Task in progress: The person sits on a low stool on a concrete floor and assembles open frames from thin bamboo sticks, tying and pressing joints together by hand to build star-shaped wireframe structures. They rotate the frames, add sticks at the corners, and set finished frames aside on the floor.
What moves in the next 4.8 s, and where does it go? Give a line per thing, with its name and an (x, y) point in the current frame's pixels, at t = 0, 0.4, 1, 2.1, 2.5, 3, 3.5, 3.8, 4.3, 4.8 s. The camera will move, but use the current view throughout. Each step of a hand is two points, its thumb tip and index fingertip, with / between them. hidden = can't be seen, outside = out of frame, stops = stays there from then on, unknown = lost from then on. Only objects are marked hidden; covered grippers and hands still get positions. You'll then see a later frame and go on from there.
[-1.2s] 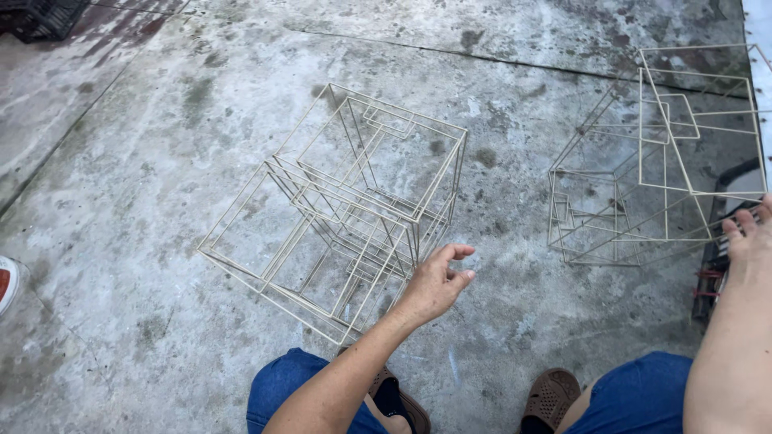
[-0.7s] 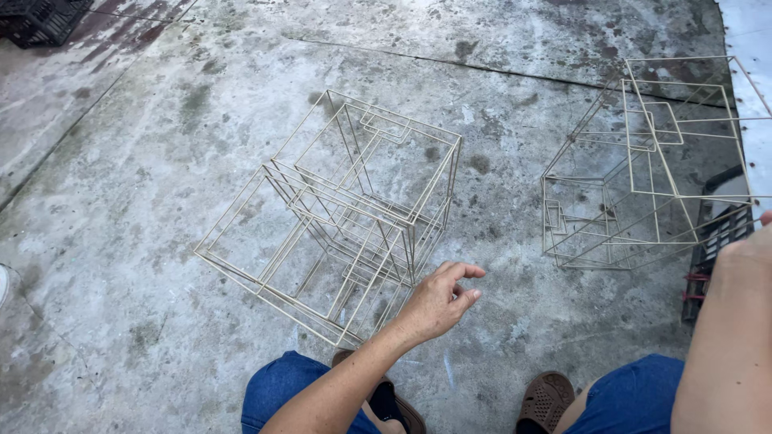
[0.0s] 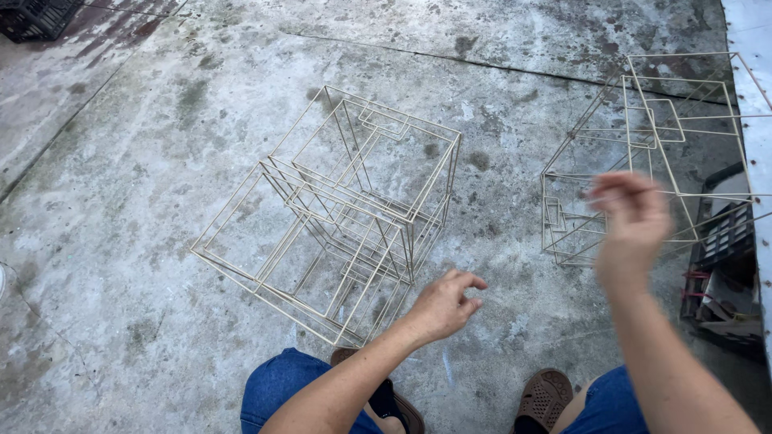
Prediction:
left hand: (482, 306)/(482, 291) (473, 342)/(477, 327) (472, 376)/(478, 349) (475, 378)/(482, 357) (467, 382)/(475, 355) (471, 375)/(480, 350) (476, 368)/(483, 349) (472, 363)/(479, 343) (473, 365)/(480, 349) (470, 371)/(478, 354)
right hand: (604, 200)/(603, 194) (397, 402)/(387, 388) (394, 424)/(382, 390) (389, 433)/(377, 392) (385, 432)/(374, 393) (385, 429)/(373, 390) (385, 432)/(372, 388) outside/(385, 395) outside/(374, 398) outside/(364, 407)

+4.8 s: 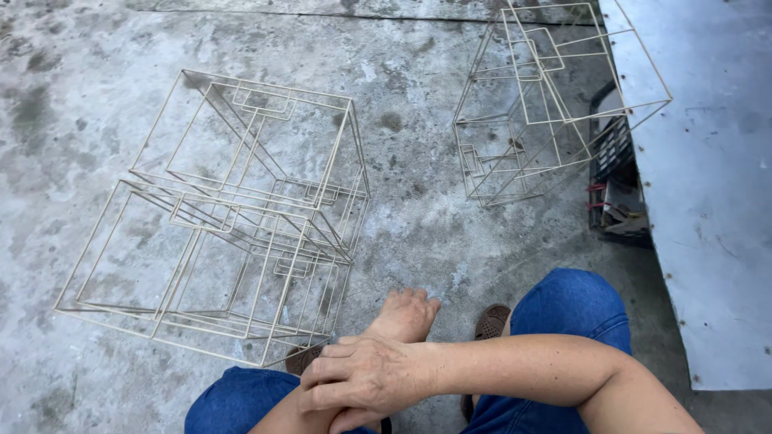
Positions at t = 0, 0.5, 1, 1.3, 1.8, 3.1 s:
small bamboo stick box frame: (539, 102) (539, 102) (539, 102) (539, 102) (474, 143) (472, 190)
left hand: (423, 329)/(427, 311) (401, 282)/(401, 256) (283, 226)/(285, 214) (270, 220)/(271, 211) (273, 222)/(273, 214) (279, 224)/(279, 214)
right hand: outside/(317, 406) (370, 311)/(392, 297) (508, 143)/(526, 115) (498, 137)/(530, 100) (520, 131)/(515, 130) (533, 164)/(525, 165)

